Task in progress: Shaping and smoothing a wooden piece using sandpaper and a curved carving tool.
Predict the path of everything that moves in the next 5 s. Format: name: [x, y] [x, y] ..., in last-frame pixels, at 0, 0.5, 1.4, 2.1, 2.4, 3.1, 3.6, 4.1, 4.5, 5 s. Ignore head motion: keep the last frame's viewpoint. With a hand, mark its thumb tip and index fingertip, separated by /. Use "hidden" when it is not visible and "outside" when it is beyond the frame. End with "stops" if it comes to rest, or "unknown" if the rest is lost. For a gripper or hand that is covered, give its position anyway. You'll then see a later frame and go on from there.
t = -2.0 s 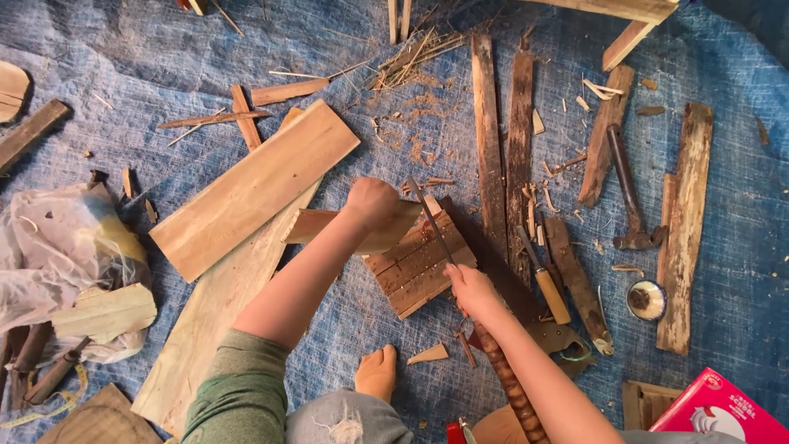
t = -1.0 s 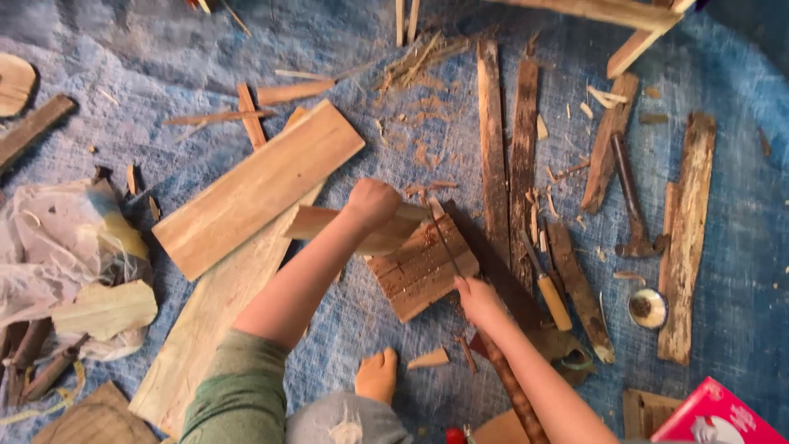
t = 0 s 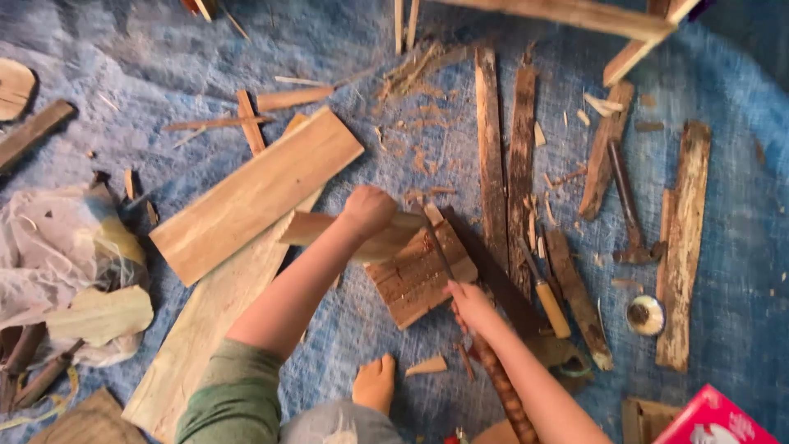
paddle-shaped wooden piece: [355, 236] [353, 239] [358, 250] [359, 263] [347, 264] [344, 246] [350, 247] stops
left hand: [382, 214]/[378, 219] [379, 218]/[376, 221] [358, 237]/[348, 235] [355, 251]/[344, 253] [348, 247]/[346, 242] [363, 214]/[352, 223] [364, 221]/[360, 227] [369, 234]/[365, 222] stops
right hand: [451, 282]/[444, 296] [450, 289]/[445, 302] [465, 279]/[453, 288] [464, 330]/[460, 321] [454, 334]/[457, 324] [448, 321]/[444, 318] [456, 317]/[451, 305] [454, 311]/[452, 319] stops

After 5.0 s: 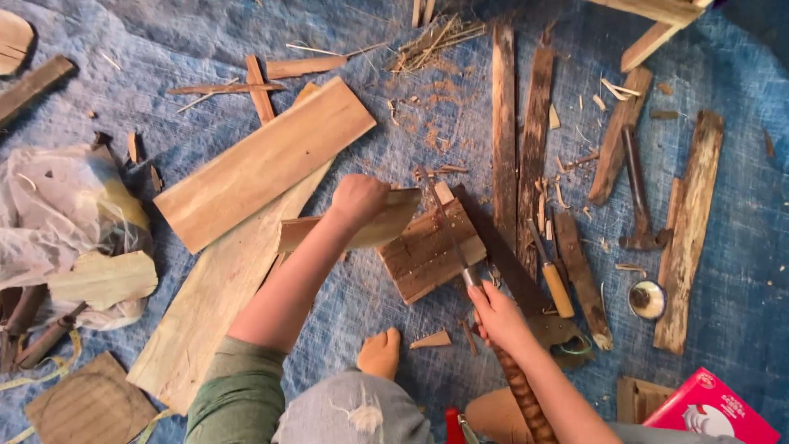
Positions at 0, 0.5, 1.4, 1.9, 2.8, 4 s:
paddle-shaped wooden piece: [361, 222] [363, 226] [383, 244] [414, 279] [413, 291] [425, 320]
curved billhook with long wooden handle: [471, 279] [473, 278] [482, 293] stops
left hand: [380, 209]/[376, 196] [381, 210]/[379, 200] [384, 235]/[376, 224] [415, 272]/[398, 260] [417, 280]/[411, 268] [417, 263]/[418, 264]
right hand: [469, 286]/[465, 300] [471, 287]/[468, 300] [484, 289]/[487, 287] [451, 240]/[448, 242] [469, 279]/[455, 279] [460, 299]/[452, 297]

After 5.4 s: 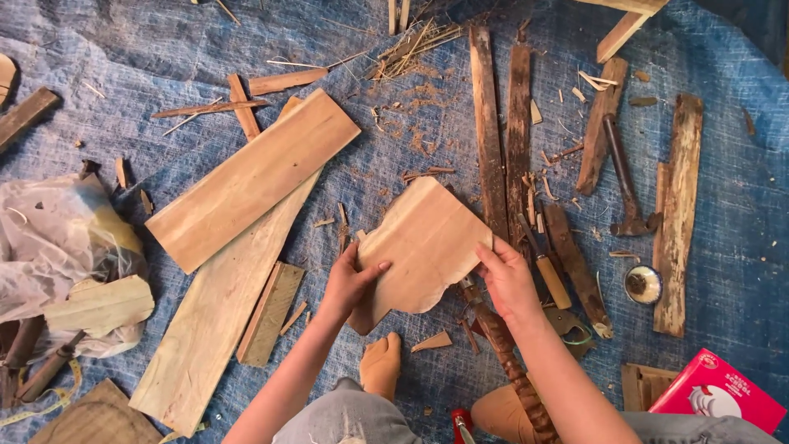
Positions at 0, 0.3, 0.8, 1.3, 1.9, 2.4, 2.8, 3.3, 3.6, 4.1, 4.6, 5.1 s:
paddle-shaped wooden piece: [419, 250] [418, 254] [402, 259] [420, 269] [390, 244] [420, 254] [416, 252] [414, 245] [411, 244] [388, 233] [360, 264] [356, 269]
curved billhook with long wooden handle: [471, 294] [471, 294] [471, 294] [471, 294] [471, 294] [471, 294] [471, 294] [471, 294] [471, 294] [471, 294] [447, 265] [476, 295]
left hand: [390, 264]/[375, 253] [390, 268]/[377, 258] [386, 266]/[379, 268] [403, 276]/[395, 273] [372, 257]/[369, 260] [400, 267]/[401, 270] [393, 265]/[382, 263] [389, 260]/[380, 255] [388, 258]/[377, 254] [369, 253]/[358, 257] [337, 282]/[333, 285] [333, 290]/[334, 285]
right hand: [476, 245]/[473, 230] [497, 233]/[480, 225] [470, 291]/[482, 265] [475, 239]/[475, 266] [469, 280]/[469, 304] [461, 259]/[468, 277] [480, 232]/[468, 223] [470, 251]/[460, 257] [467, 241]/[460, 239] [467, 263]/[464, 272] [457, 308]/[453, 295] [513, 352]/[494, 339]

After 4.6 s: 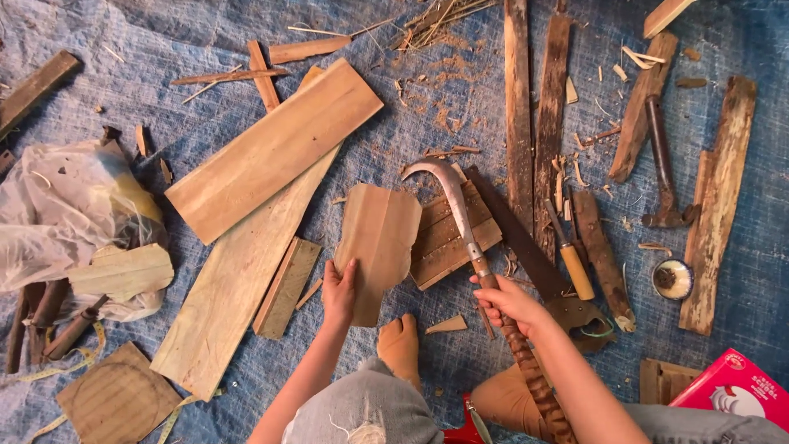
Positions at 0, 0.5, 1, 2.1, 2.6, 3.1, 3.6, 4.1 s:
paddle-shaped wooden piece: [377, 244] [373, 249] [367, 264] [426, 196] [423, 194] [462, 204] [486, 205] [454, 212]
curved billhook with long wooden handle: [476, 253] [520, 293] [511, 298] hidden hidden hidden hidden hidden
left hand: [353, 262]/[349, 265] [349, 270]/[349, 264] [363, 299]/[354, 292] [355, 221]/[405, 214] [397, 238]/[397, 209] [382, 241]/[415, 242] [416, 269]/[420, 247] [397, 256]/[395, 257]
right hand: [476, 295]/[472, 281] [536, 346]/[516, 330] [514, 315]/[499, 308] [489, 222]/[481, 216] [505, 230]/[474, 220] [495, 216]/[494, 207] [519, 217]/[516, 213] [486, 223]/[486, 217]

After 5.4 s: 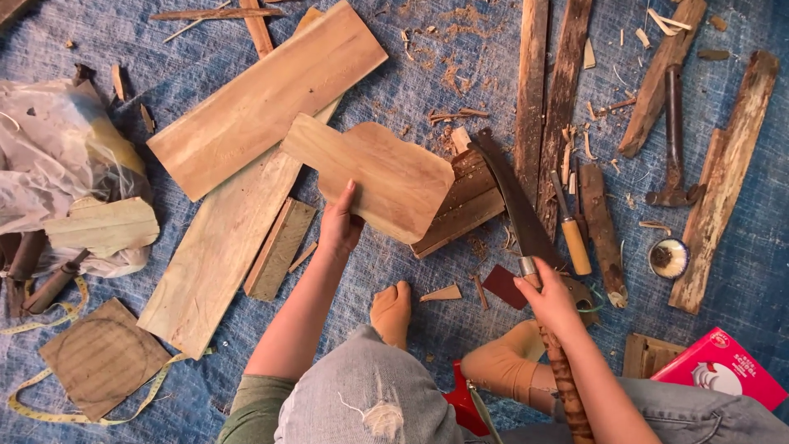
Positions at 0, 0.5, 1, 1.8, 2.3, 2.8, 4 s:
paddle-shaped wooden piece: [376, 176] [395, 186] [400, 197] [407, 197] [416, 208] [442, 184] [451, 188]
left hand: [354, 178]/[353, 178] [370, 183]/[367, 178] [378, 196]/[376, 188] [359, 180]/[381, 183] [386, 195]/[393, 190] [401, 202]/[399, 191] [407, 220]/[406, 192]
right hand: [513, 281]/[530, 257] [470, 206]/[482, 189] [476, 205]/[478, 208] [473, 220]/[482, 224] [468, 214]/[464, 201] [483, 207]/[483, 194] [479, 213]/[481, 215]

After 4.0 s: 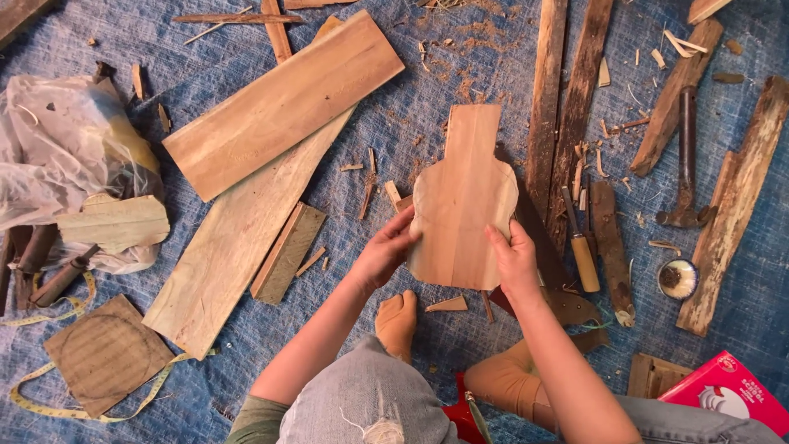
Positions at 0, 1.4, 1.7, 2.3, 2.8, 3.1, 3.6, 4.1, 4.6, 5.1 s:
paddle-shaped wooden piece: [464, 203] [409, 215] [410, 217] [416, 206] [417, 194] [425, 193] [422, 202] [414, 200] [430, 198] [436, 201]
curved billhook with long wooden handle: [540, 297] [540, 297] [540, 297] [533, 283] [606, 315] [599, 293] [511, 291] [512, 284] [470, 275] [473, 281]
left hand: [419, 233]/[418, 205] [379, 251]/[372, 237] [381, 255]/[376, 241] [388, 246]/[387, 227] [372, 221]/[379, 209] [378, 227]/[387, 215] [385, 214]/[383, 207] [382, 208]/[378, 203] [392, 213]/[388, 203] [394, 218]/[390, 208]

